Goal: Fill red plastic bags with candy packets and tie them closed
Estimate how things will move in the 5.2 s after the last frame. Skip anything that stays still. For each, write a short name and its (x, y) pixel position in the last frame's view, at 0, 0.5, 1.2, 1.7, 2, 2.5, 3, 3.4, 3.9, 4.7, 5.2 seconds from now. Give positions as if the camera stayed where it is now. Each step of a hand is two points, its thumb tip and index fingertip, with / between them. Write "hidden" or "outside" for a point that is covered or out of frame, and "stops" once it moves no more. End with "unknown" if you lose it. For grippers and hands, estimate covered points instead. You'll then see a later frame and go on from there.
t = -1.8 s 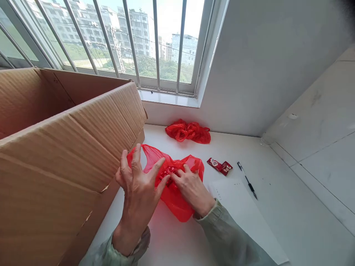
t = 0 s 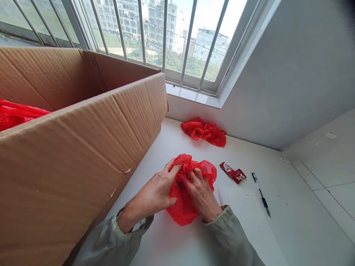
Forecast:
red plastic bag: (189, 189) (194, 191) (193, 199) (192, 199) (199, 196) (198, 194) (200, 196) (202, 193) (194, 189) (197, 191) (197, 195)
red polka-dot candy packet: hidden hidden hidden hidden (199, 182) (198, 181) (211, 207) (331, 214) (227, 154) stops
dark red Coco candy packet: hidden (196, 178) (200, 197) (191, 193) (185, 196) stops
dark red candy packet with white label: (239, 177) (239, 177) (239, 177) (239, 177) (239, 177) (239, 177) (239, 177) (239, 177) (237, 170) (259, 175) (224, 197)
left hand: (171, 195)/(190, 167) (174, 192)/(189, 167) (172, 200)/(190, 185) (174, 195)/(193, 168) (175, 196)/(196, 170) (176, 194)/(195, 171) (176, 194)/(193, 167) (175, 187)/(187, 161) (170, 180)/(182, 156) (176, 181)/(186, 157) (175, 184)/(186, 160)
right hand: (185, 185)/(179, 177) (199, 182)/(192, 178) (206, 190)/(203, 184) (198, 190)/(190, 177) (207, 189)/(205, 172) (202, 188)/(198, 183) (220, 205)/(214, 210) (303, 205)/(335, 211) (234, 165)/(231, 161) (260, 178)/(265, 172) (238, 201)/(234, 209)

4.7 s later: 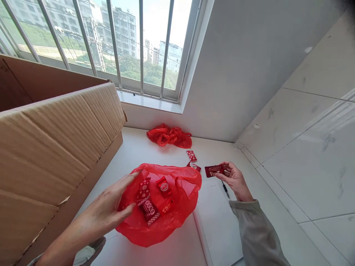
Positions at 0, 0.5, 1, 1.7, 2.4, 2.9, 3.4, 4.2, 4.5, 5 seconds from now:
red plastic bag: (159, 203) (160, 207) (163, 206) (165, 203) (185, 213) (170, 205) (158, 227) (163, 227) (168, 227) (167, 210)
dark red candy packet with white label: (215, 171) (180, 200) (150, 202) hidden hidden hidden hidden hidden hidden hidden
left hand: (136, 199)/(147, 170) (135, 203)/(146, 174) (140, 209)/(150, 180) (97, 170)/(98, 141) outside/(175, 196) (174, 167)/(161, 161) (173, 175)/(174, 202) (170, 199)/(162, 201) (167, 183)/(170, 194) (134, 200)/(131, 215)
right hand: (216, 173)/(219, 166) (195, 200)/(190, 209) (177, 196)/(171, 200) (228, 148)/(225, 148) (223, 204)/(212, 155) (193, 151)/(192, 155) (177, 176)/(174, 174) (168, 204)/(160, 184) (178, 182)/(166, 181) (188, 179)/(192, 189)

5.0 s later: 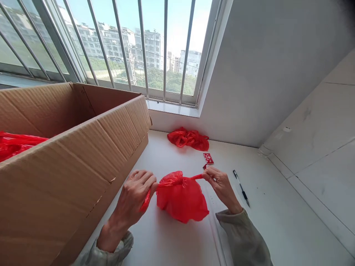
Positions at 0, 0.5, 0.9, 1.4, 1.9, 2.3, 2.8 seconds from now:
red plastic bag: (182, 198) (185, 200) (178, 206) (181, 204) (180, 191) (178, 194) (173, 201)
left hand: (157, 184)/(154, 196) (167, 186)/(165, 211) (169, 177)/(159, 195) (181, 178)/(174, 187) (182, 174)/(175, 178) (180, 185)/(173, 184) (168, 179)/(173, 179)
right hand: (202, 175)/(206, 185) (198, 177)/(201, 185) (193, 176)/(197, 184) (177, 171)/(172, 168) (189, 171)/(187, 177) (186, 184)/(184, 188) (172, 175)/(168, 174)

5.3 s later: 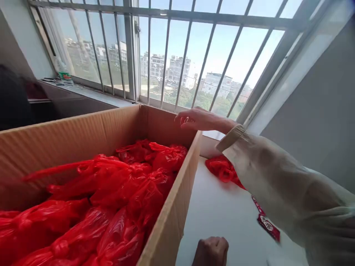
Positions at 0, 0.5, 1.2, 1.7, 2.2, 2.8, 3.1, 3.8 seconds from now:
red plastic bag: (232, 175) (232, 175) (233, 197) (218, 212) (219, 217) (224, 218) (231, 224) (234, 236)
right hand: (186, 130)/(179, 127) (264, 179)/(264, 177) (264, 202)/(258, 199) (267, 219)/(256, 220) (254, 230)/(247, 214) (297, 222)/(288, 213) (326, 216)/(314, 216) (305, 245)/(294, 254)

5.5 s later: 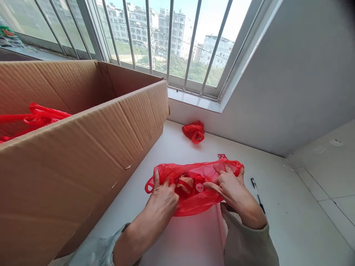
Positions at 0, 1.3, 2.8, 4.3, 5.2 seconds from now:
red plastic bag: (193, 190) (188, 189) (192, 184) (185, 178) (187, 183)
red polka-dot candy packet: (222, 157) (222, 157) (222, 157) (222, 157) (223, 164)
left hand: (174, 195)/(171, 207) (189, 172)/(189, 168) (180, 169)/(182, 171) (164, 169)/(177, 165) (186, 192)/(195, 189)
right hand: (207, 182)/(215, 192) (199, 169)/(200, 176) (199, 180)/(204, 187) (231, 167)/(228, 167) (224, 165)/(227, 162)

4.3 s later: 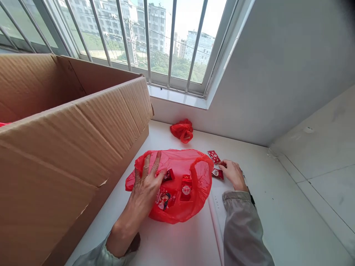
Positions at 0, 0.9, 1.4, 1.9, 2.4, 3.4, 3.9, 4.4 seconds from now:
red plastic bag: (175, 185) (177, 190) (178, 196) (176, 197) (174, 198) stops
red polka-dot candy packet: (214, 157) (210, 165) (193, 159) hidden (141, 226) (154, 208) (156, 211) (169, 201)
left hand: (150, 178)/(165, 171) (177, 200)/(187, 195) (180, 205)/(188, 195) unknown
right hand: (221, 165)/(218, 165) (214, 163)/(217, 160) (219, 153)/(212, 147) (188, 194)/(175, 202) (177, 197)/(183, 205) (183, 190)/(192, 196) (183, 189)/(192, 195) (192, 181)/(199, 189)

